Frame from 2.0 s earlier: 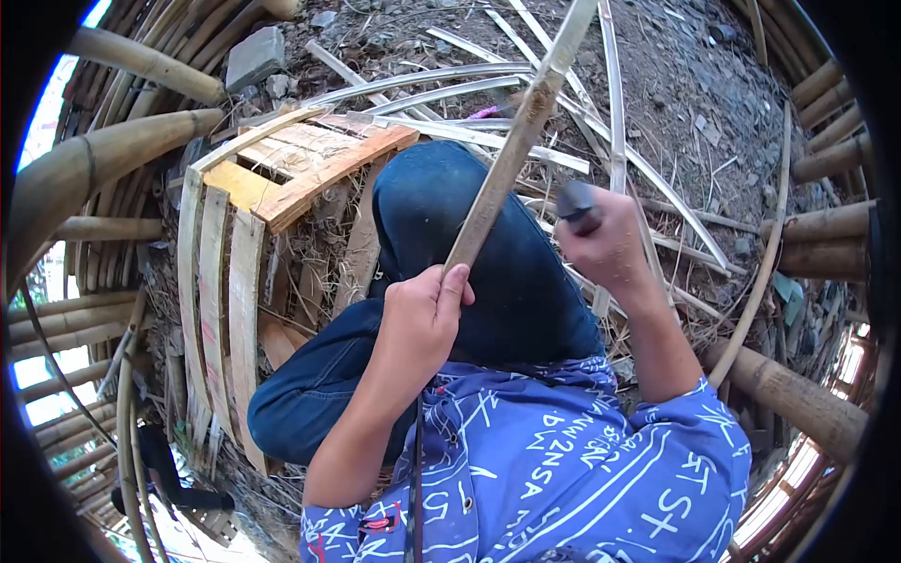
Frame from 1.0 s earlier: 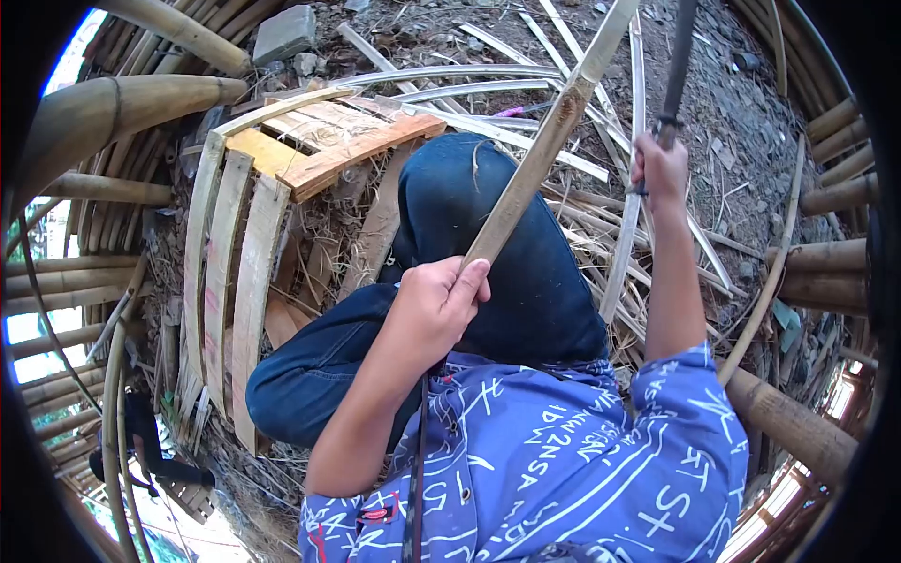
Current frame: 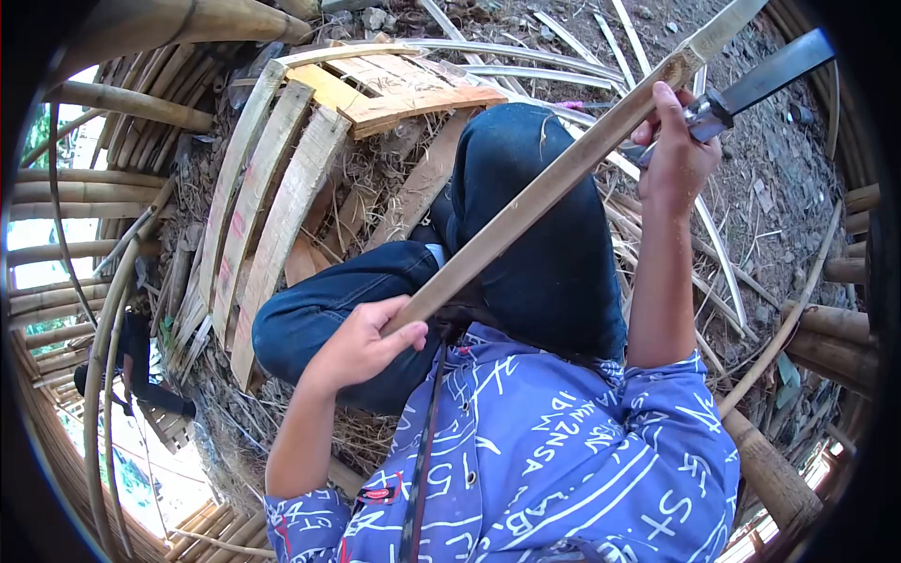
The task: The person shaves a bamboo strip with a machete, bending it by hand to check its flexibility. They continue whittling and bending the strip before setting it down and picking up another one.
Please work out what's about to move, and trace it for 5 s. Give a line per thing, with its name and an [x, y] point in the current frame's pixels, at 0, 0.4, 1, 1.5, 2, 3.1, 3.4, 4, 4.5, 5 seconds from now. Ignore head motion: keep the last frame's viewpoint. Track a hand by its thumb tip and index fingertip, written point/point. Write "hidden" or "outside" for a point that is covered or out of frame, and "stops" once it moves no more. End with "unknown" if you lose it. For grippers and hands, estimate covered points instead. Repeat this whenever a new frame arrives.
machete with curved steel blade: [753, 84] [764, 63] [771, 112] [776, 102] [763, 81] [640, 136] [476, 123] [659, 62] [686, 64] [487, 60]
long flat bamboo strip: [619, 124] [603, 135] [606, 154] [612, 129] [632, 113] [613, 131] [601, 137] [626, 103] [603, 60] [593, 95]
left hand: [427, 330]/[422, 325] [392, 279]/[402, 259] [239, 336]/[252, 366] [377, 273]/[330, 201] [496, 264]/[480, 289] [534, 242]/[521, 269] [531, 248]/[518, 269] [507, 263]/[496, 292] [448, 272]/[444, 303] [413, 296]/[403, 318]
right hand: [659, 81]/[663, 85] [685, 56]/[691, 65] [712, 84]/[709, 95] [698, 81]/[702, 91] [678, 122]/[683, 143] [640, 176]/[641, 180] [623, 195]/[626, 188] [634, 151]/[645, 153] [686, 163]/[668, 172] [597, 165]/[615, 155]

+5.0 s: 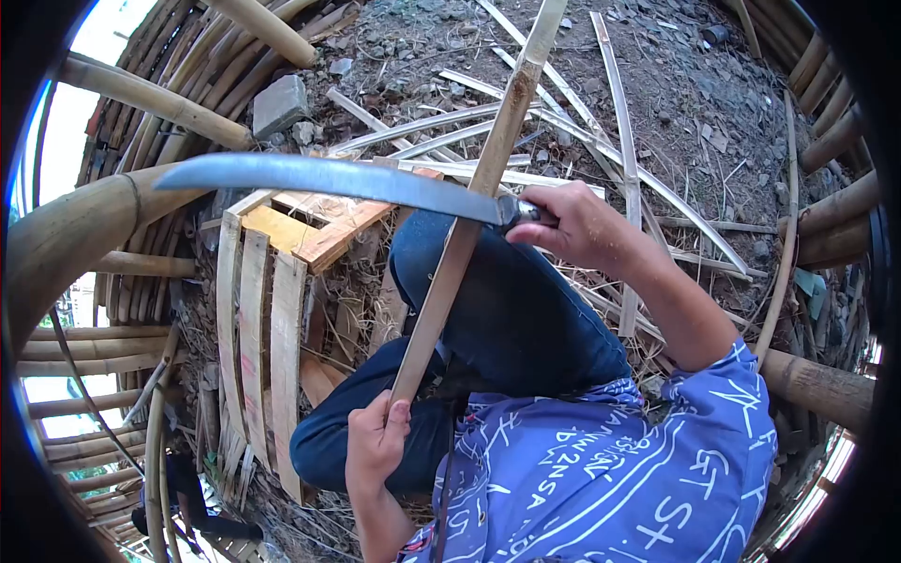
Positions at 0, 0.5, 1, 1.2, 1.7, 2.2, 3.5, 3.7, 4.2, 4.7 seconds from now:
machete with curved steel blade: [380, 183] [388, 159] [411, 119] [441, 80] [365, 222] [361, 170] [334, 221] [341, 223] [361, 210] [353, 195]
long flat bamboo strip: [496, 155] [507, 156] [487, 171] [490, 161] [448, 229] [449, 224] [462, 244] [463, 242] [463, 231] [464, 229]
left hand: [403, 396]/[404, 414] [398, 391]/[398, 412] [385, 411]/[383, 430] [383, 414]/[383, 434] [350, 480]/[358, 499] [361, 488]/[340, 463] [412, 425]/[405, 440] [411, 425]/[403, 441] [397, 426]/[390, 444] [390, 428]/[385, 447]
right hand: [508, 235]/[528, 211] [526, 212]/[540, 206] [532, 187]/[546, 185] [537, 164]/[549, 168] [511, 263]/[529, 240] [504, 235]/[524, 233] [479, 248]/[513, 218] [483, 241]/[523, 206] [504, 230]/[541, 195] [510, 229]/[513, 209]

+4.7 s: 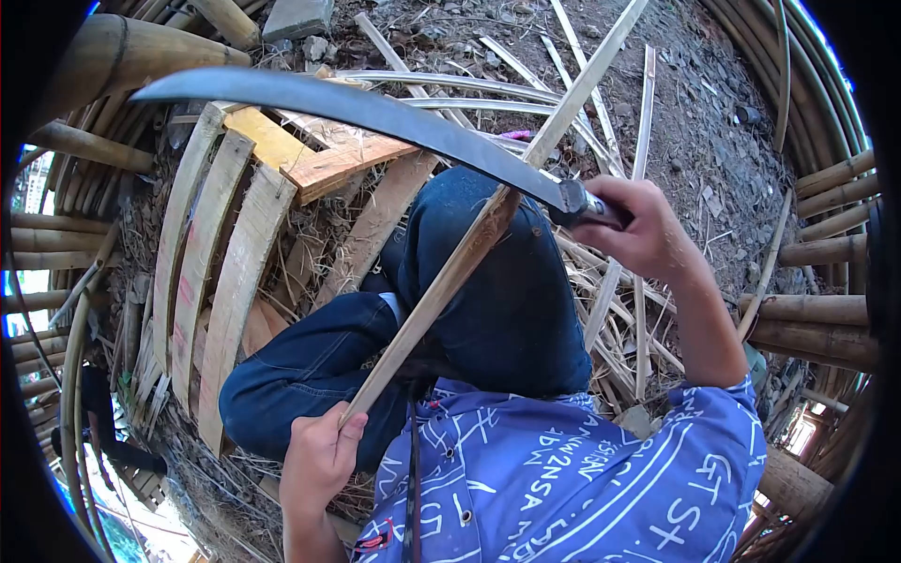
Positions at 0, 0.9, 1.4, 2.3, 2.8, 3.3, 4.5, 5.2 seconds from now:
machete with curved steel blade: [401, 121] [439, 92] [623, 87] [652, 115] [652, 111] [474, 113] [423, 129] [620, 89]
long flat bamboo strip: [503, 204] [492, 192] [507, 197] [522, 211] [507, 214] [491, 207] [490, 217] [466, 198]
left hand: [364, 409]/[350, 429] [355, 413]/[344, 435] [359, 404]/[345, 430] [367, 409]/[354, 432] [357, 430]/[344, 448] [343, 428]/[333, 440] [346, 436]/[333, 454] [296, 460]/[300, 463]
right hand: [573, 225]/[574, 205] [582, 185]/[605, 185] [636, 200]/[624, 215] [648, 207]/[631, 228] [656, 163]/[660, 197] [575, 232]/[607, 232] [551, 226]/[581, 212] [630, 189]/[620, 233]

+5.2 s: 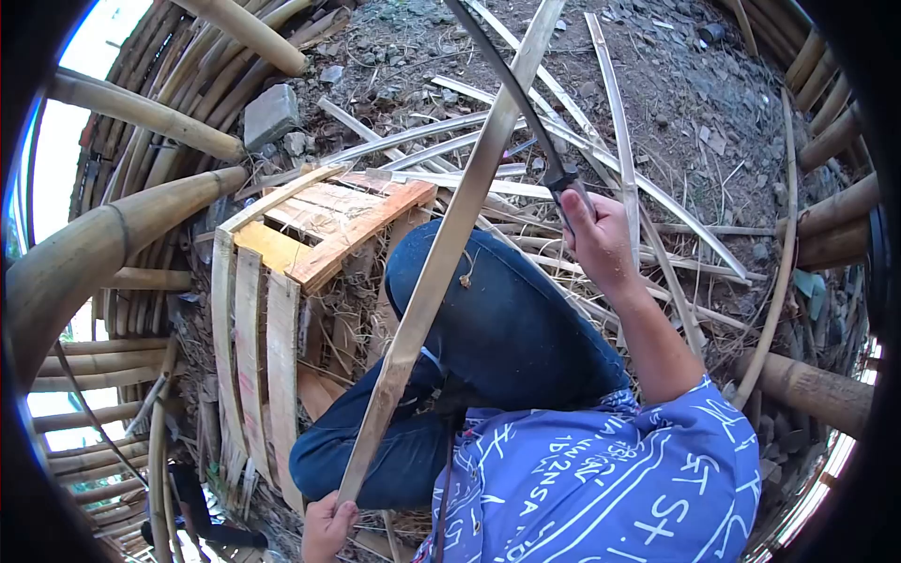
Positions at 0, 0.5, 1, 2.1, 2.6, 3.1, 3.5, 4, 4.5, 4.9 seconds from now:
machete with curved steel blade: [518, 96] [515, 96] [404, 162] [485, 44] [501, 29] [590, 53] [575, 33] [488, 67] [534, 31] [575, 53]
long flat bamboo strip: [448, 246] [428, 251] [427, 229] [445, 234] [454, 253] [458, 261] [464, 264] [470, 272] [477, 276] [453, 324]
left hand: [351, 500]/[357, 503] [340, 491]/[348, 511] [345, 492]/[343, 508] [338, 509]/[340, 515] [341, 514]/[328, 512] [332, 520]/[331, 525] [336, 527]/[329, 532] [332, 531]/[329, 537] [333, 529]/[325, 532] [314, 531]/[302, 540]
right hand: [564, 190]/[581, 233] [554, 210]/[553, 254] [531, 228]/[568, 217] [575, 94]/[615, 116] [569, 80]/[608, 100] [634, 96]/[664, 131] [610, 82]/[612, 130] [551, 115]/[593, 142] [582, 77]/[628, 107] [598, 89]/[629, 125]

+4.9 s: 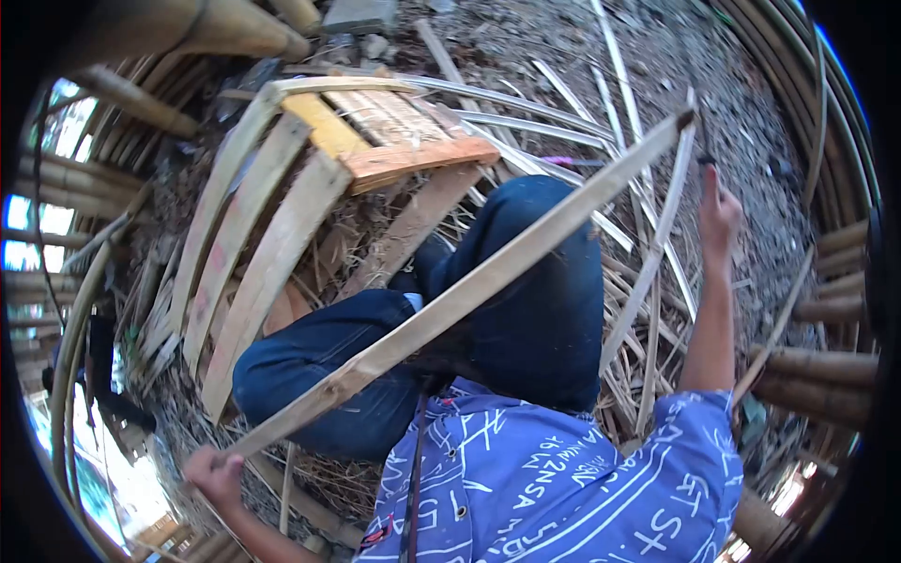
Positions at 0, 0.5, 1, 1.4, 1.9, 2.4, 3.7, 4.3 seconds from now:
machete with curved steel blade: [703, 127] [689, 136] [690, 94] [666, 73] [452, 136] [386, 143] [457, 104] [518, 88]
long flat bamboo strip: [472, 289] [347, 274] [219, 253] [193, 253] [240, 254] [253, 241] [333, 182] [317, 193]
left hand: [243, 456]/[219, 458] [237, 364]/[195, 369] [186, 324]/[149, 339] [235, 259]/[191, 259] [244, 270]/[214, 279] [236, 289]/[206, 309] [246, 296]/[213, 317] [240, 297]/[204, 321]
right hand: [707, 165]/[706, 204] [686, 232]/[670, 264] [695, 210]/[670, 236] [674, 216]/[649, 234] [510, 244]/[514, 270] [444, 244]/[452, 267] [489, 176]/[495, 201] [538, 141]/[547, 168]

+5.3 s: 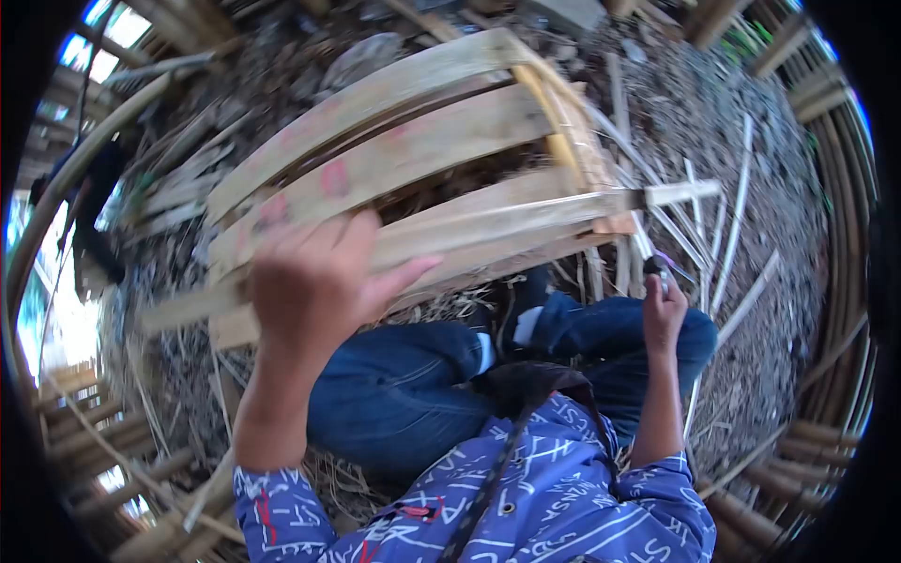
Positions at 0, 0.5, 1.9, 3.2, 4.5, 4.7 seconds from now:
machete with curved steel blade: [636, 225] [712, 199] [616, 152] [601, 148] [711, 213] [728, 232]
long flat bamboo strip: [450, 236] [501, 105] hidden hidden [616, 195] [616, 195]
slatted wooden crate: [415, 176] [415, 176] [415, 176] [327, 248] [455, 269] [455, 269]
left hand: [425, 257]/[356, 243] [411, 225]/[380, 151] [275, 347]/[266, 348] [206, 296]/[197, 293] [199, 442]/[180, 433] [178, 321]/[139, 261]
right hand: [652, 269]/[650, 288] [705, 300]/[687, 324] [646, 260]/[637, 271] [627, 281]/[635, 299] [728, 297]/[724, 313] [743, 316]/[737, 326]

